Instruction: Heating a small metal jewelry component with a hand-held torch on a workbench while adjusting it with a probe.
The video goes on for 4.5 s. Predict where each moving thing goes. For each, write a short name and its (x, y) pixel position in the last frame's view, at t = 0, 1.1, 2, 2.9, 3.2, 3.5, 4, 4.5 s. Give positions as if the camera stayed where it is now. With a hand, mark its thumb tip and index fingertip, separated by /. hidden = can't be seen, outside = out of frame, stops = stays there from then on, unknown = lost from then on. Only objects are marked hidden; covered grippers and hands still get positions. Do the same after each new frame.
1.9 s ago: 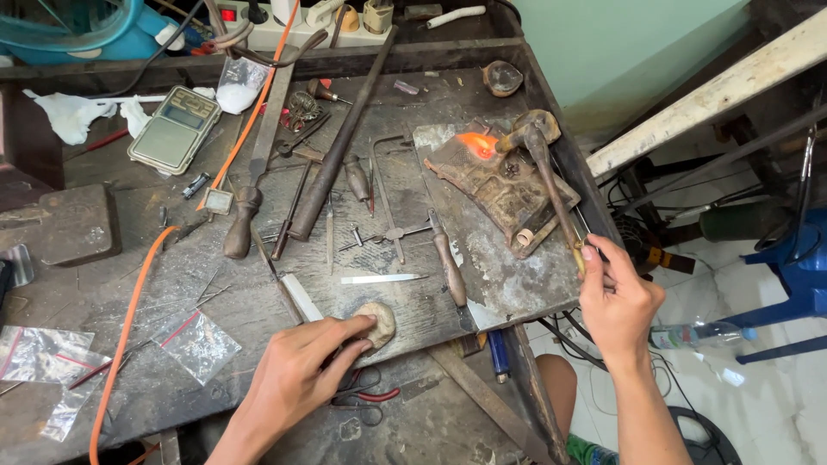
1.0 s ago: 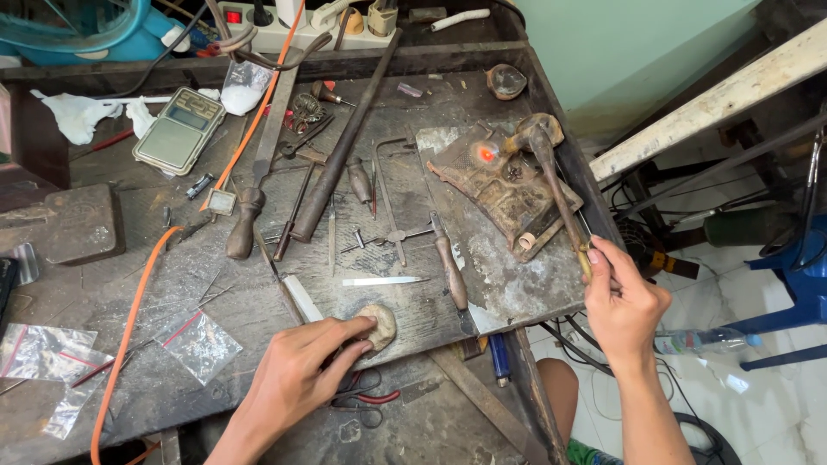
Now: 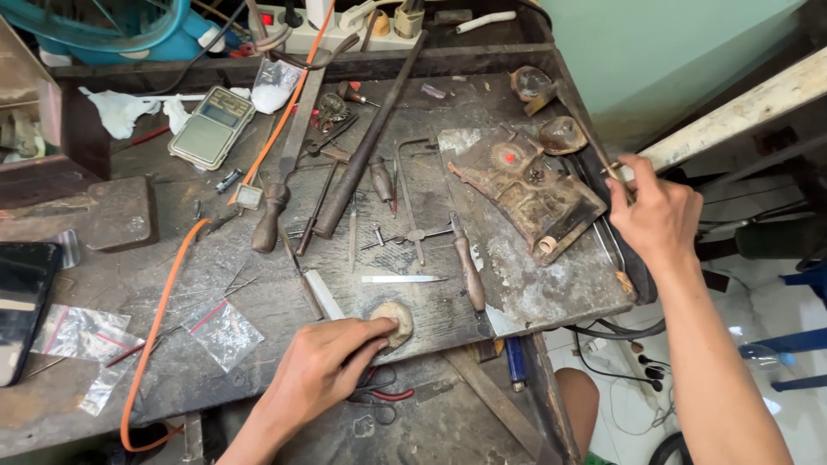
small thin-handled hammer: (319, 203) (304, 198) (552, 172) (544, 170) stops
left hand: (384, 344)/(392, 326) (285, 235)/(274, 240) (460, 351)/(470, 329) (457, 355)/(465, 339) stops
right hand: (614, 174)/(623, 161) (490, 271)/(487, 268) (573, 190)/(561, 173) (560, 190)/(552, 172) stops

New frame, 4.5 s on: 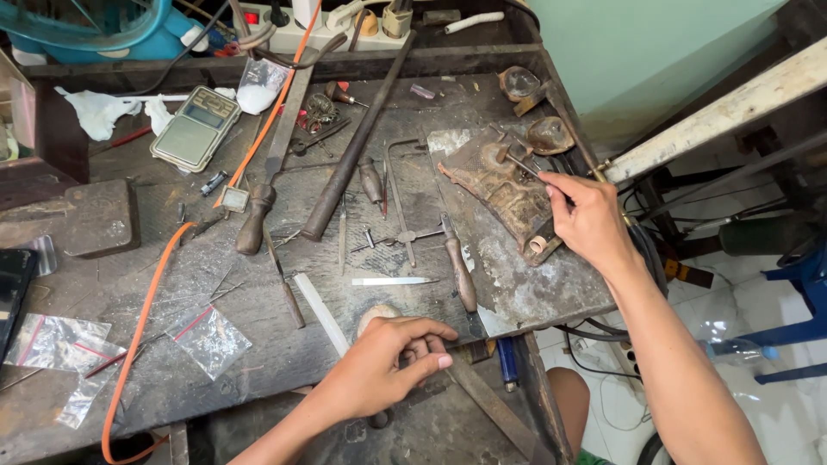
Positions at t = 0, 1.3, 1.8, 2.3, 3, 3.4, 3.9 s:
small thin-handled hammer: (531, 172) (536, 169) (544, 174) (535, 171) (499, 252) (489, 271) (489, 271)
left hand: (449, 359)/(455, 341) (447, 358)/(455, 340) (450, 359)/(455, 343) (447, 359)/(454, 343) (427, 339)/(431, 337) (354, 289)/(365, 286) (376, 281)/(366, 270)
right hand: (546, 189)/(536, 173) (549, 189)/(540, 173) (556, 191)/(546, 173) (550, 190)/(540, 170) (513, 286)/(501, 254) (478, 306)/(486, 282) (448, 315)/(453, 308)

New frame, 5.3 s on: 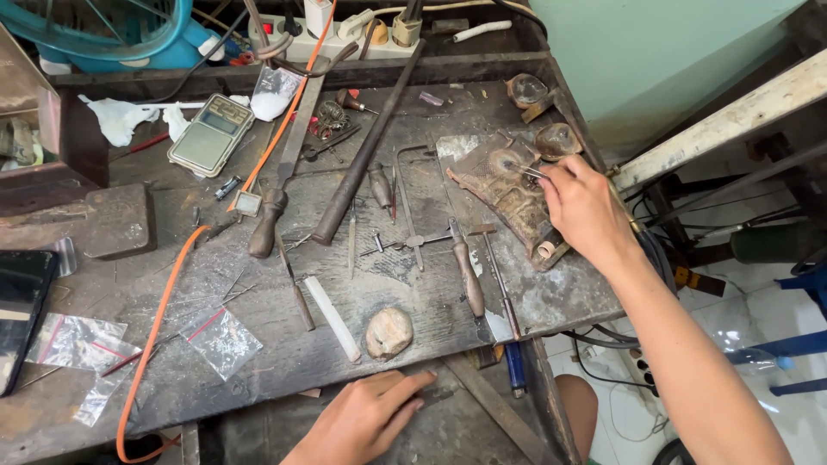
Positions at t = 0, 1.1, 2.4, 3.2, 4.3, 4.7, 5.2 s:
left hand: (420, 404)/(432, 376) (424, 414)/(435, 397) (423, 416)/(432, 400) (421, 417)/(432, 402) stops

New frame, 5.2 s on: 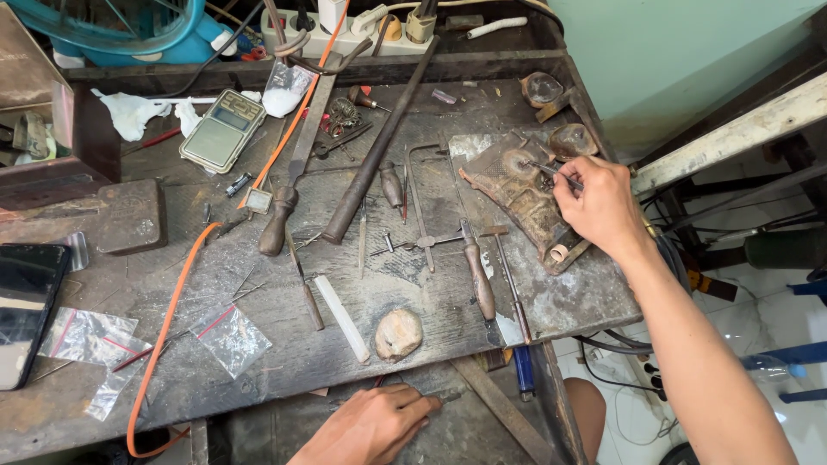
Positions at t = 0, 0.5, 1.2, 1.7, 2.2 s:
silver tweezers: (552, 172) (550, 172) (554, 171) (555, 181) (534, 199)
small metal bead: (522, 163) (522, 163) (522, 163) (521, 166) (488, 183)
right hand: (558, 179)/(559, 178) (557, 179)/(559, 177) (558, 180)/(560, 176) (555, 183)/(554, 185) (536, 203)/(534, 203)

